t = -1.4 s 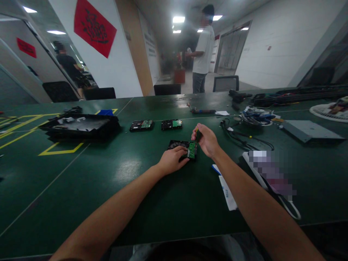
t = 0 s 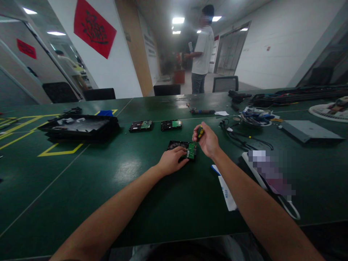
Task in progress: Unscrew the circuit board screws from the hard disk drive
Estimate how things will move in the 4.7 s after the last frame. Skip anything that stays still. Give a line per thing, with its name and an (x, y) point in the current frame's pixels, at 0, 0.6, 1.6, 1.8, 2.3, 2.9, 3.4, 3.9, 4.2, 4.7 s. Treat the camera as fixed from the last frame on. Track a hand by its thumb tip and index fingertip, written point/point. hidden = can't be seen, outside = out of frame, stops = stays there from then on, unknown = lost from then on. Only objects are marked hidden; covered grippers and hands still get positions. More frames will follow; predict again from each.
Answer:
black and yellow screwdriver: (200, 135) (200, 137) (200, 136) (201, 134) (200, 136) (198, 136) (213, 129) (205, 143) stops
left hand: (187, 160)/(188, 155) (187, 160)/(187, 155) (187, 160)/(187, 155) (187, 160)/(187, 155) (188, 160)/(187, 155) (187, 160)/(187, 155) (188, 160)/(187, 155) (188, 161)/(187, 154) (189, 161)/(189, 152) (197, 162)/(190, 155)
right hand: (203, 122)/(197, 129) (203, 124)/(201, 130) (202, 123)/(198, 130) (207, 120)/(198, 129) (201, 124)/(195, 129) (201, 124)/(195, 132) (203, 126)/(205, 128) (201, 145)/(202, 143) stops

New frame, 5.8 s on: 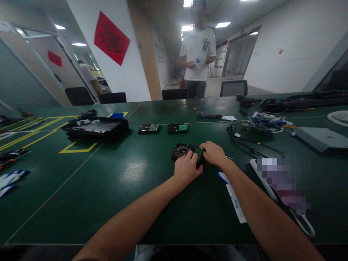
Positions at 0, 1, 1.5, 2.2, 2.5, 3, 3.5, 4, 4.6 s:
hard disk drive with green circuit board: (188, 154) (190, 150) (190, 150) (191, 151) (190, 150) (190, 150) (191, 151) stops
black and yellow screwdriver: (204, 150) (208, 150) (208, 150) (210, 148) (208, 150) (209, 153) (215, 143) (212, 136) (210, 137)
left hand: (201, 165)/(196, 159) (191, 164)/(195, 154) (191, 164)/(195, 154) (191, 164)/(195, 154) (191, 164)/(195, 154) (191, 164)/(195, 154) (194, 165)/(194, 154) (190, 162)/(194, 154) (192, 161)/(194, 154)
right hand: (204, 150)/(200, 149) (203, 151)/(202, 149) (204, 150)/(204, 150) (206, 147)/(206, 148) (203, 150)/(204, 151) (206, 155)/(202, 154) (209, 141)/(209, 141) (208, 138)/(209, 128) (206, 141)/(210, 127)

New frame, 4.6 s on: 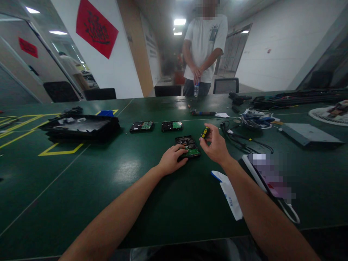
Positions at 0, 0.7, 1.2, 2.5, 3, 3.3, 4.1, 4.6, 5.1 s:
right hand: (201, 139)/(205, 124) (201, 140)/(203, 125) (199, 141)/(197, 126) (204, 134)/(206, 123) (208, 129)/(204, 124) (209, 127)/(205, 132) (209, 128)/(201, 132) (208, 128)/(201, 130) (208, 128)/(204, 133)

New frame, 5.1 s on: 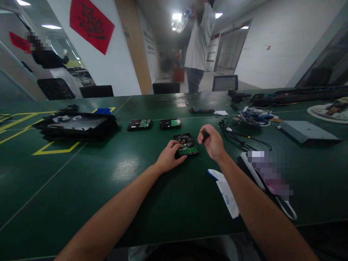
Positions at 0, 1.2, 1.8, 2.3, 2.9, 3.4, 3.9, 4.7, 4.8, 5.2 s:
right hand: (207, 126)/(202, 131) (210, 124)/(202, 130) (208, 125)/(204, 132) (207, 126)/(201, 127) (210, 124)/(201, 126) (210, 124)/(203, 131) (206, 126)/(203, 131) (208, 124)/(202, 131) (213, 122)/(203, 129) (207, 125)/(203, 130)

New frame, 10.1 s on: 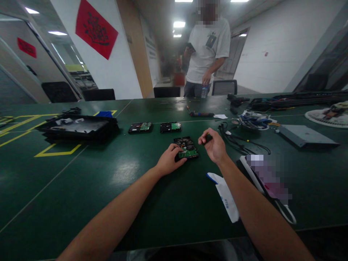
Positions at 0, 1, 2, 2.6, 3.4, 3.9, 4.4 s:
right hand: (210, 127)/(206, 135) (204, 129)/(207, 129) (202, 134)/(204, 127) (201, 134)/(206, 127) (199, 136)/(203, 124) (198, 137)/(200, 124) (197, 138)/(199, 124)

